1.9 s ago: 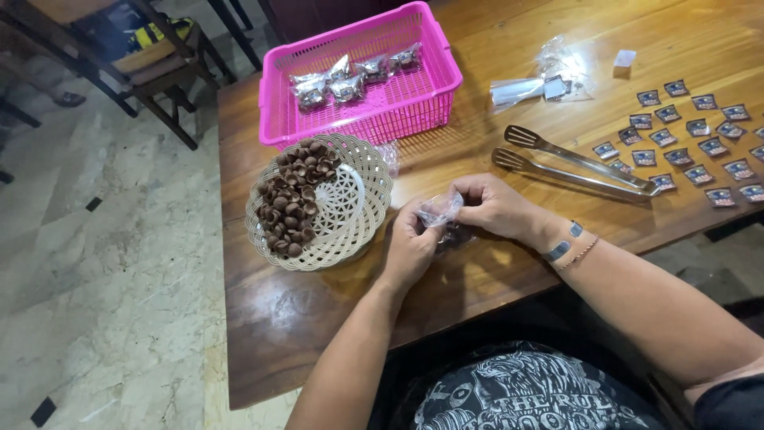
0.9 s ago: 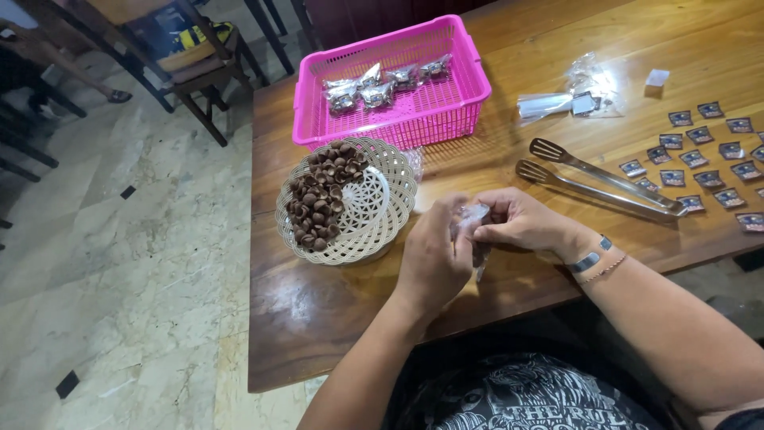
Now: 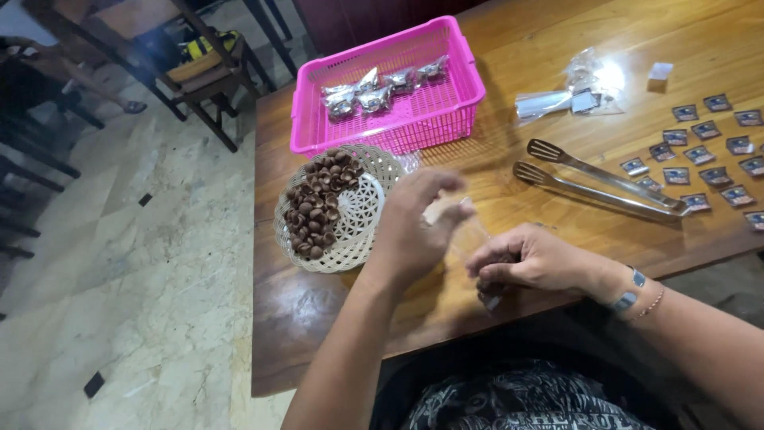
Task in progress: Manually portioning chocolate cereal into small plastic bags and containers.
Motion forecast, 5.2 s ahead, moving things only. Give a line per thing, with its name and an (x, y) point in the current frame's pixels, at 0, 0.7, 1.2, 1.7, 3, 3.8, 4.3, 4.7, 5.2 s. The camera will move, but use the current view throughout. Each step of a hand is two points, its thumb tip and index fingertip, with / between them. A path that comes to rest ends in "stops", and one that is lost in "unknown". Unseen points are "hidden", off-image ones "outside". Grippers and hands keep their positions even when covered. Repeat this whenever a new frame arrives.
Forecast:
clear plastic bag of chocolate cereal: (489, 270) (492, 262) (485, 248) (479, 237) (485, 250) (484, 247) (485, 246) (485, 251) (487, 255)
left hand: (479, 213)/(468, 190) (481, 188)/(471, 156) (467, 189)/(470, 173) (496, 245)/(448, 199) (472, 240)/(439, 183) (463, 213)/(451, 186) (458, 207)/(452, 195) (462, 208)/(457, 205) (462, 204)/(452, 209)
right hand: (478, 277)/(467, 275) (481, 270)/(473, 266) (489, 267)/(470, 253) (488, 250)/(479, 229) (481, 203)/(481, 204) (479, 207)/(473, 196) (485, 212)/(470, 207) (474, 220)/(466, 218) (475, 227)/(466, 221)

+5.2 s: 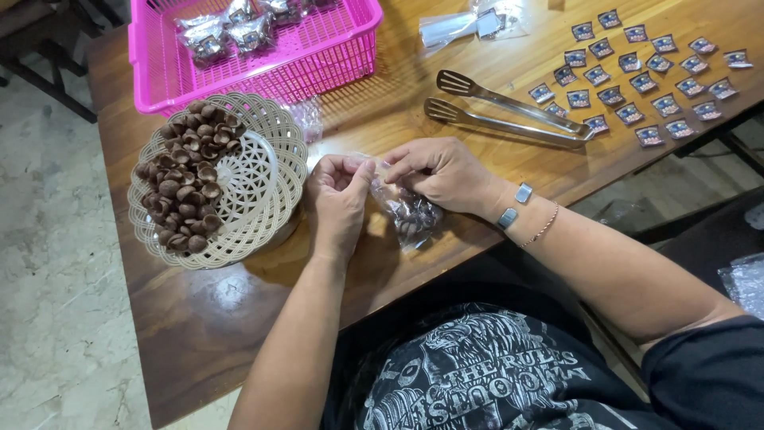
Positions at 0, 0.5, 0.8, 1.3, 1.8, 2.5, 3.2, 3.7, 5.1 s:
left hand: (374, 155)/(363, 162) (360, 153)/(347, 159) (370, 162)/(358, 163) (383, 180)/(351, 136) (379, 180)/(347, 133) (383, 184)/(390, 172) (381, 175)/(369, 161) (380, 164)/(381, 166) (399, 224)/(407, 192)
right hand: (392, 180)/(380, 175) (393, 182)/(383, 181) (392, 185)/(385, 184) (395, 183)/(380, 150) (393, 175)/(384, 158) (406, 162)/(400, 163) (396, 177)/(384, 139) (389, 176)/(379, 162) (418, 189)/(385, 170)

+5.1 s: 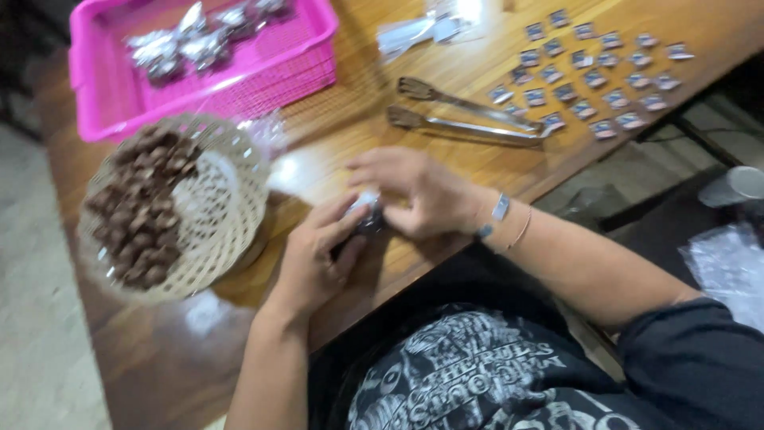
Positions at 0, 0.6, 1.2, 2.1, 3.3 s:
clear plastic bag of chocolate cereal: (366, 215) (378, 216) (377, 214) (357, 227) (362, 195)
small dark printed label sticker: (521, 75) (521, 75) (528, 61) hidden (367, 188)
left hand: (366, 236)/(371, 204) (365, 239)/(375, 209) (366, 241)/(367, 214) (366, 242)/(363, 214) (364, 214)/(323, 167)
right hand: (382, 200)/(346, 184) (417, 226)/(380, 169) (520, 72)/(515, 69) (363, 214)/(358, 202) (367, 176)/(360, 171)

